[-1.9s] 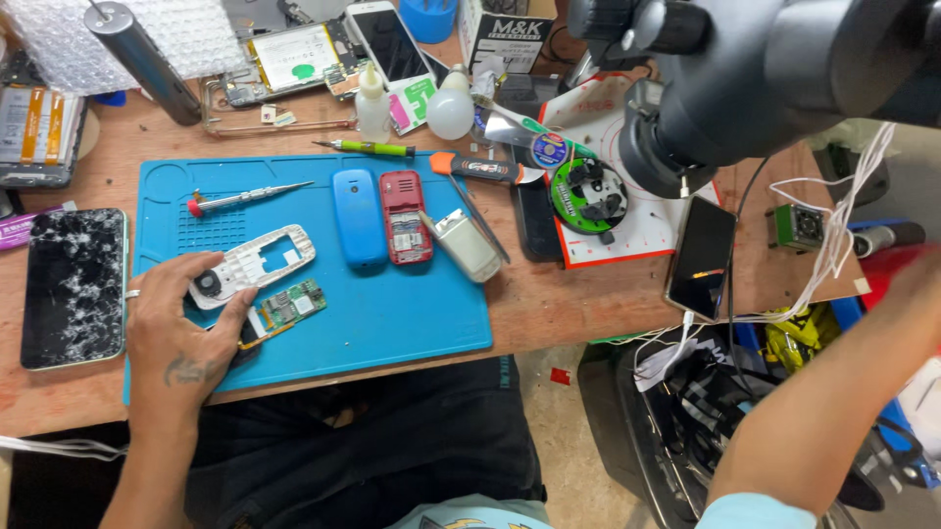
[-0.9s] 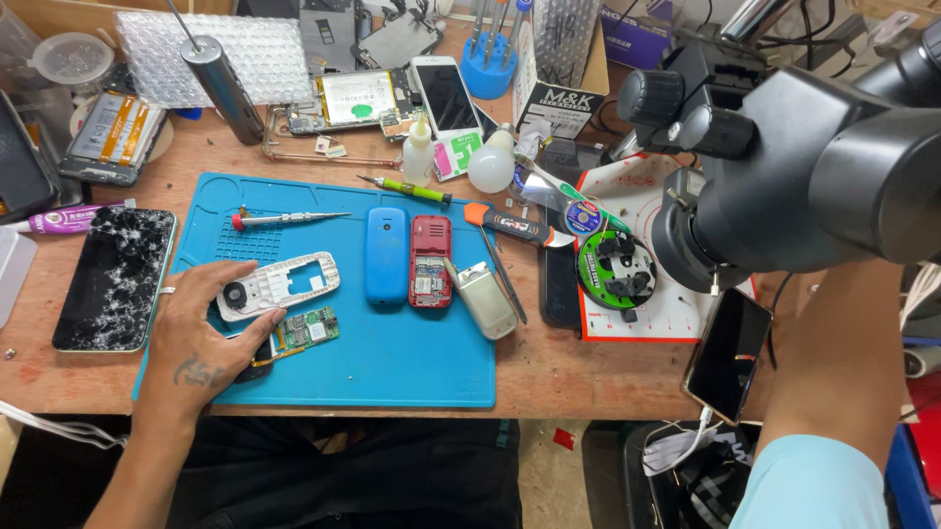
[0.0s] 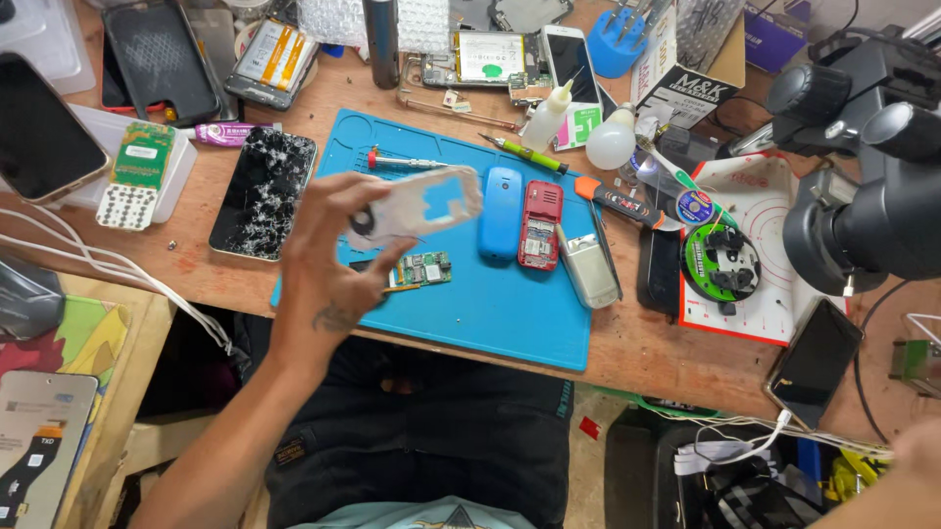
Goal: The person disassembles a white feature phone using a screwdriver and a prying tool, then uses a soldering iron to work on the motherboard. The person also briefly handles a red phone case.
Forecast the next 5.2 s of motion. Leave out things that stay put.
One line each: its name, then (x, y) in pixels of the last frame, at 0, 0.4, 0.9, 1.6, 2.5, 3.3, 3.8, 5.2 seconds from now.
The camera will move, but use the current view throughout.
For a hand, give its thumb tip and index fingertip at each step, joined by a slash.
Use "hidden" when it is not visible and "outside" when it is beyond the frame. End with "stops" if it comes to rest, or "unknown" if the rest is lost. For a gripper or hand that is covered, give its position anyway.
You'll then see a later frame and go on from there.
white phone housing frame: (416, 207) (538, 316) (547, 317) (581, 362) hidden hidden hidden hidden
left hand: (416, 250)/(386, 188) (517, 351)/(528, 279) (504, 329)/(487, 289) (547, 338)/(524, 322) (482, 325)/(473, 311) (383, 315)/(378, 260) (371, 298)/(353, 251) (388, 306)/(378, 265)
right hand: (917, 355)/(931, 341) (564, 394)/(621, 316) (553, 354)/(591, 312) (574, 401)/(623, 360) (656, 382)/(665, 377) (587, 492)/(574, 437) (457, 332)/(451, 286) (688, 374)/(671, 366)

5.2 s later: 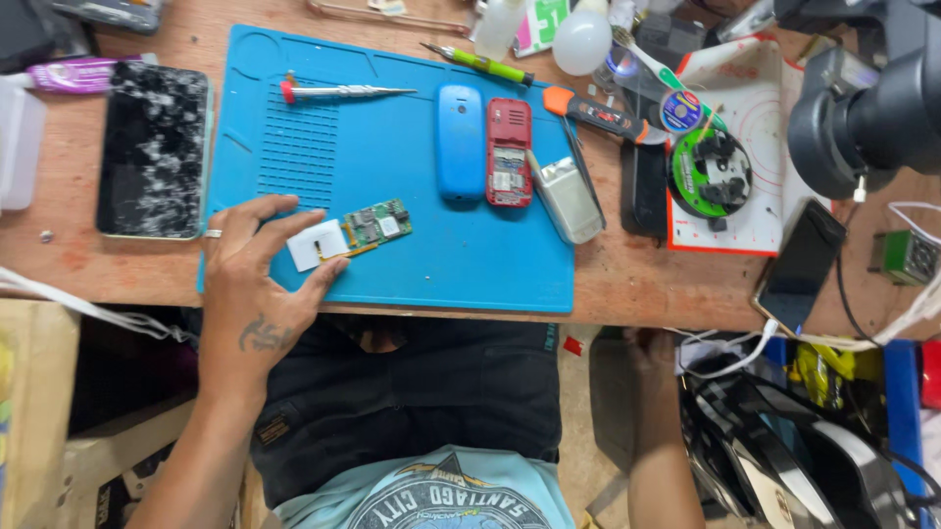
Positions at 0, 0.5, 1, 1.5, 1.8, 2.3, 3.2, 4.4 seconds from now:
small white-backed LCD screen: (318, 245) (322, 241) (322, 235) (326, 230) (329, 233) (342, 247) (334, 225) (329, 243)
left hand: (343, 266)/(321, 221) (348, 264)/(331, 229) (344, 251)/(336, 244) (340, 250)/(335, 241) (347, 253)/(334, 216) (362, 274)/(338, 229) (316, 225)/(324, 191) (350, 262)/(323, 222)
right hand: (668, 288)/(651, 282) (567, 368)/(557, 342) (523, 363)/(507, 318) (389, 244)/(351, 198) (396, 250)/(363, 190) (409, 241)/(368, 194) (397, 243)/(362, 182) outside

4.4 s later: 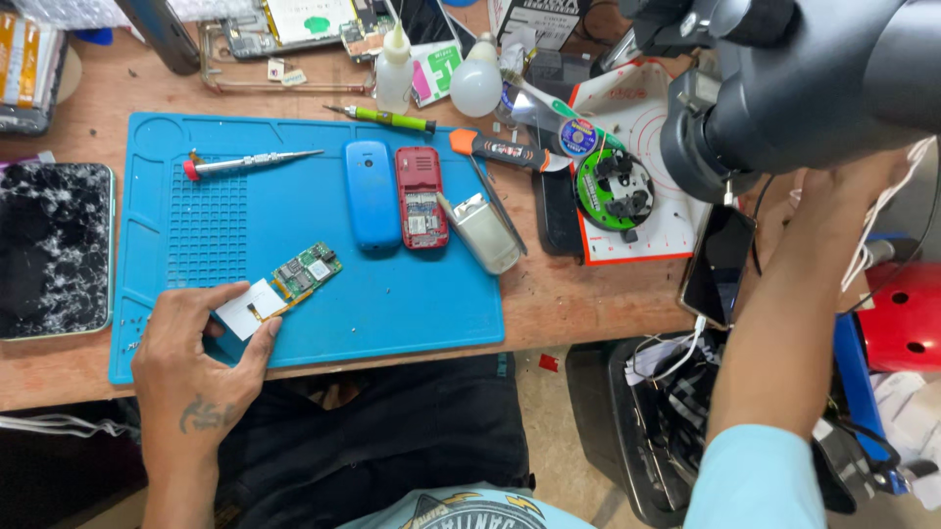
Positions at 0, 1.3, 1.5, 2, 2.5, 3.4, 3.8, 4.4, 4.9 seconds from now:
small green phone motherboard: (309, 270) (304, 260) (304, 259) (297, 255) (300, 253) (304, 257) stops
small white-backed LCD screen: (251, 309) (260, 298) (267, 297) (274, 296) (279, 301) stops
soldering iron: hidden hidden (753, 396) (435, 293) (428, 294) (413, 309) (412, 311) (411, 324) (402, 338)
left hand: (276, 324)/(242, 289) (294, 319)/(251, 275) (267, 286)/(256, 270) (270, 275)/(267, 267) (268, 287)/(277, 269) (263, 292)/(284, 272) (262, 294)/(285, 272) (264, 291)/(267, 273) (263, 296)/(273, 273)
right hand: (908, 50)/(902, 37) (903, 385)/(914, 342) (755, 428)/(754, 376) (423, 294)/(421, 273) (415, 297)/(415, 281) (400, 311)/(401, 295) (397, 314)/(401, 297) (395, 333)/(392, 315) (388, 355)/(374, 334)

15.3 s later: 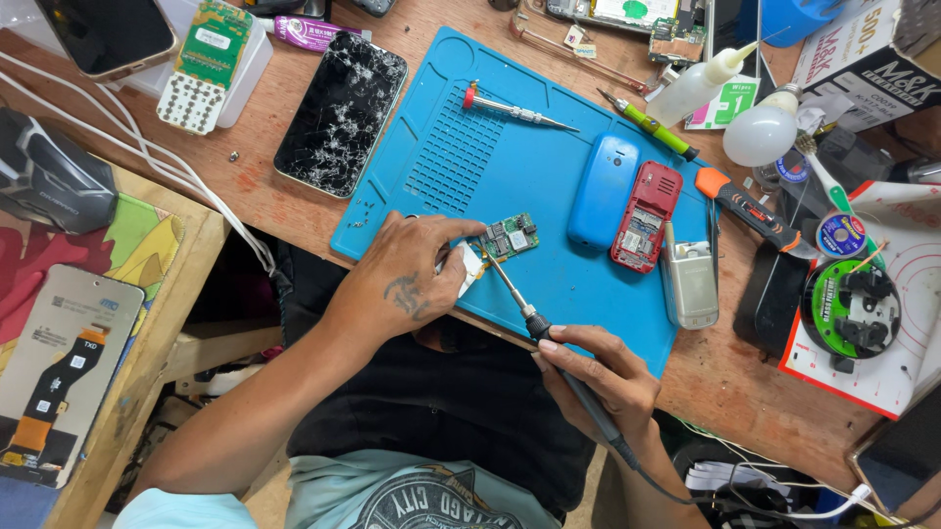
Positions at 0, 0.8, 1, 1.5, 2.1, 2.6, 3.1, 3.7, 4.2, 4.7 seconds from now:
left hand: (461, 252)/(478, 232) (471, 246)/(468, 230) (472, 260)/(466, 236) (482, 252)/(478, 245) (478, 244)/(471, 247) (477, 241)/(472, 246) (475, 242)/(467, 248) stops

